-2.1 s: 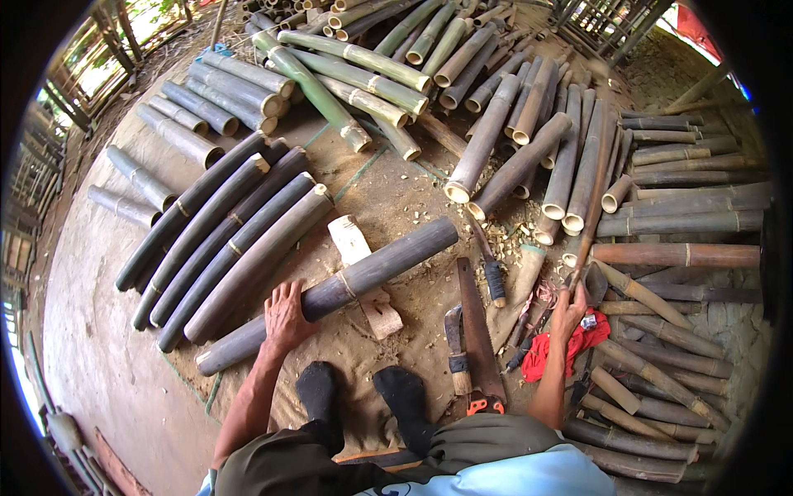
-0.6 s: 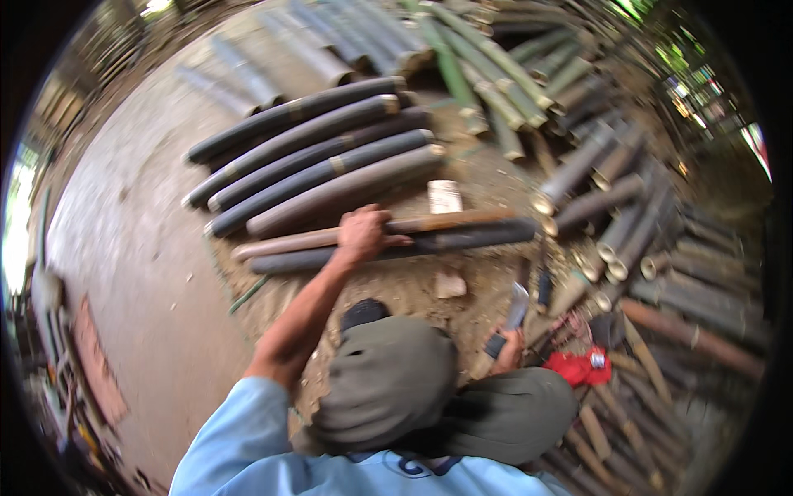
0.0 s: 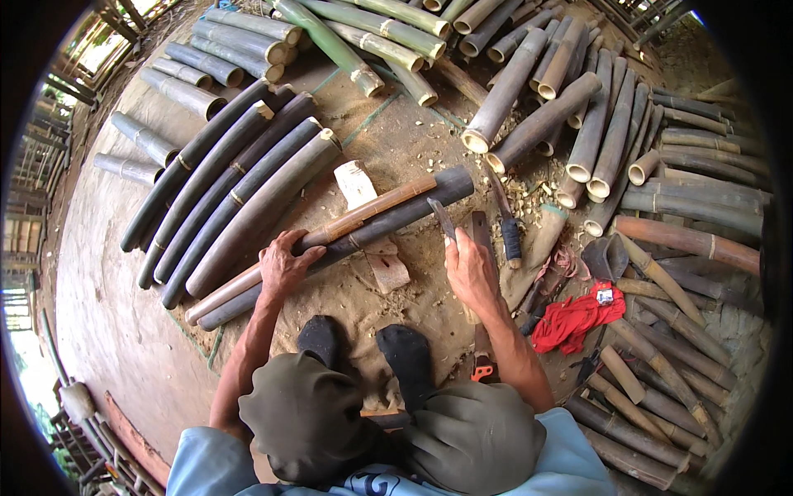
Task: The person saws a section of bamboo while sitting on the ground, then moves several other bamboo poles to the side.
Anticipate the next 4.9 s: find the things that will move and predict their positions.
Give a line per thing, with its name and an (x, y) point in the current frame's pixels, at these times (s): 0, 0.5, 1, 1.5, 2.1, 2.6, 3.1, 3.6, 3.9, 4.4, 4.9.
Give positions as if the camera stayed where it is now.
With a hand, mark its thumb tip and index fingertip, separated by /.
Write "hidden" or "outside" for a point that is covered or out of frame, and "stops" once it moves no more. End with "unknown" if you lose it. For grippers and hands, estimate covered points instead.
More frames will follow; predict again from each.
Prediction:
dark grey bamboo pole: (339, 247) (342, 245) (343, 245) (344, 245) (343, 240) (343, 240) (344, 243) (327, 245) (315, 251) (323, 255) (322, 255)
thin brown bamboo measuring stick: (315, 242) (315, 239) (315, 240) (316, 241) (301, 228) (337, 164) (632, 220) (607, 226) stops
short knife with black-wrapped wooden handle: (454, 241) (451, 231) (447, 235) (450, 234) (517, 264) (517, 277) stops
hand saw with orange handle: (482, 316) (482, 316) (482, 316) (482, 316) (482, 316) (482, 316) (482, 316) (490, 310) (497, 342) (491, 303) (460, 314)
left hand: (324, 251)/(306, 235) (322, 252)/(304, 235) (321, 252)/(302, 234) (321, 252)/(301, 234) (299, 244)/(283, 225) (348, 205)/(375, 157) (405, 237)/(386, 187) (402, 227)/(393, 201) (395, 226)/(380, 199) (403, 213)/(383, 207) (404, 212)/(380, 212)
right hand: (449, 239)/(454, 241) (446, 228)/(452, 228) (443, 231)/(447, 232) (444, 238)/(451, 238) (514, 267)/(537, 252) (444, 262)/(466, 207) (589, 252)/(609, 251) (473, 384)/(481, 379) (483, 394)/(489, 388) (497, 353)/(504, 323) (482, 358)/(483, 327)

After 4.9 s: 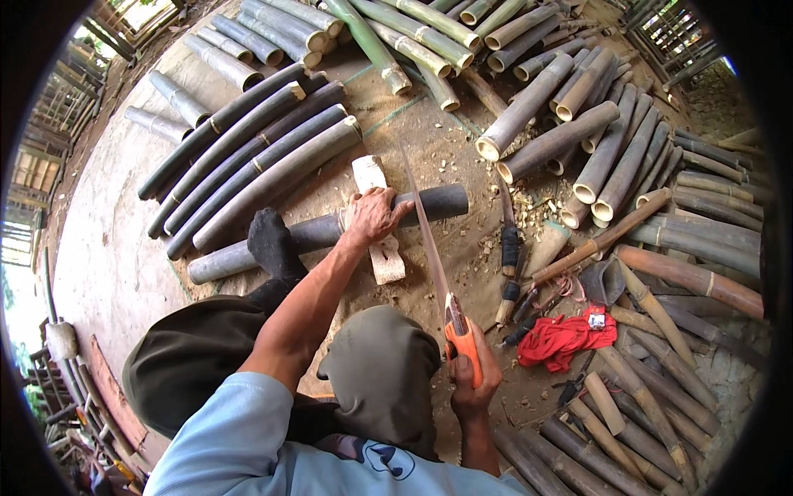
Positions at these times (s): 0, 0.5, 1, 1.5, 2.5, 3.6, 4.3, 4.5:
dark grey bamboo pole: (328, 229) (344, 223) (366, 212) (365, 209) (335, 229) (326, 228) (341, 226) (326, 228)
hand saw with orange handle: (441, 279) (501, 255) (521, 352) (505, 351) (448, 285) (436, 273) (433, 204) (440, 296)
left hand: (413, 203)/(391, 202) (408, 199)/(391, 194) (404, 189)/(390, 184) (402, 189)/(390, 184) (414, 195)/(395, 200) (400, 234)/(393, 203) (406, 232)/(401, 201) (397, 232)/(393, 200)
right hand: (463, 350)/(469, 321) (508, 341)/(517, 304) (510, 416)/(519, 386) (493, 416)/(510, 385) (468, 353)/(481, 324) (459, 340)/(464, 317) (447, 273)/(458, 251) (462, 364)/(464, 339)

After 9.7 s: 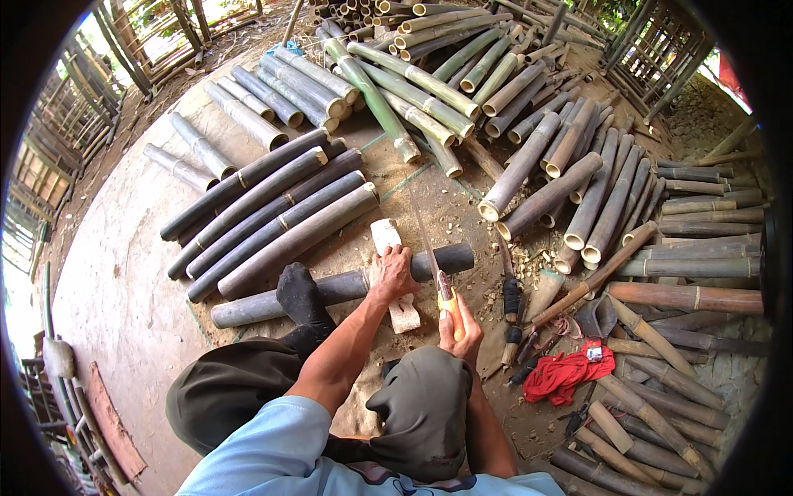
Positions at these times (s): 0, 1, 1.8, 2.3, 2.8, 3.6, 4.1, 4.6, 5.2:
hand saw with orange handle: (436, 264) (435, 265) (432, 259) (452, 309) (445, 294) (450, 300) (439, 266) (442, 274) (440, 299)
right hand: (446, 312)/(457, 294) (445, 313)/(457, 294) (446, 302)/(455, 284) (472, 367)/(475, 349) (461, 352)/(468, 331) (465, 356)/(467, 339) (452, 323)/(455, 306) (454, 334)/(458, 315) (456, 352)/(460, 331)

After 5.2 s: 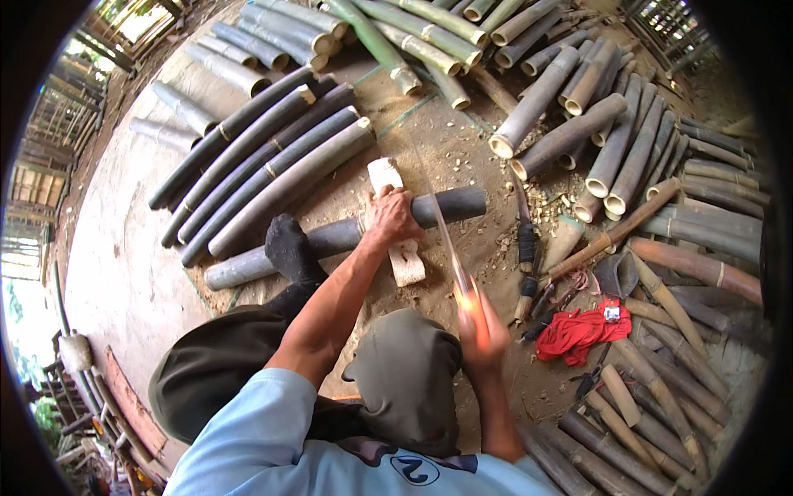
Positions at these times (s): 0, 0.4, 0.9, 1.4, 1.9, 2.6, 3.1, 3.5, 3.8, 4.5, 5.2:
dark grey bamboo pole: (344, 234) (353, 230) (346, 232) (344, 235) (352, 235) (358, 223) (353, 220) (357, 220) (352, 226) (356, 225) (348, 227)
hand saw with orange handle: (450, 248) (449, 215) (448, 239) (445, 237) (449, 231) (453, 232) (449, 218) (444, 215) (462, 310) (444, 218) (462, 308)
left hand: (418, 235)/(413, 205) (426, 236)/(422, 207) (420, 239)/(415, 209) (420, 242)/(414, 210) (483, 213)/(473, 182) (469, 227)/(457, 206) (471, 223)/(459, 203) (468, 220)/(458, 200) stops
right hand: (467, 312)/(473, 286) (469, 273)/(475, 251) (465, 297)/(472, 275) (457, 287)/(464, 263) (453, 294)/(466, 265) (450, 298)/(463, 273) (443, 288)/(462, 262) (441, 291)/(457, 264) (469, 375)/(485, 346) (445, 293)/(457, 271) (466, 346)/(476, 321)

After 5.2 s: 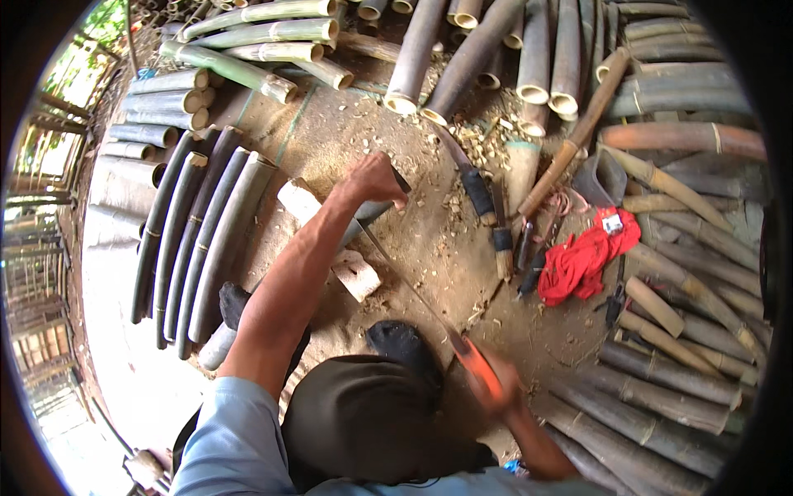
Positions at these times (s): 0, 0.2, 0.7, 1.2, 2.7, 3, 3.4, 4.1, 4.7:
dark grey bamboo pole: (307, 254) (316, 247) (311, 251) (309, 252) (279, 285) stops
hand saw with orange handle: (424, 305) (366, 220) (382, 243) (376, 243) (594, 276) (628, 294) (578, 296) (590, 397) (590, 397)
left hand: (403, 204)/(384, 187) (410, 203)/(392, 184) (407, 210)/(389, 194) (410, 205)/(392, 191) (187, 270)/(187, 230) (220, 297)/(223, 260) (224, 319)/(230, 247) (282, 275)/(287, 242) (281, 277)/(283, 241)
right hand: (443, 345)/(446, 313) (404, 295)/(410, 266) (418, 321)/(422, 295) (415, 315)/(421, 285) (579, 366)/(574, 343) (558, 337)/(579, 332) (526, 332)/(547, 322) (401, 354)/(428, 331) (394, 352)/(424, 338)

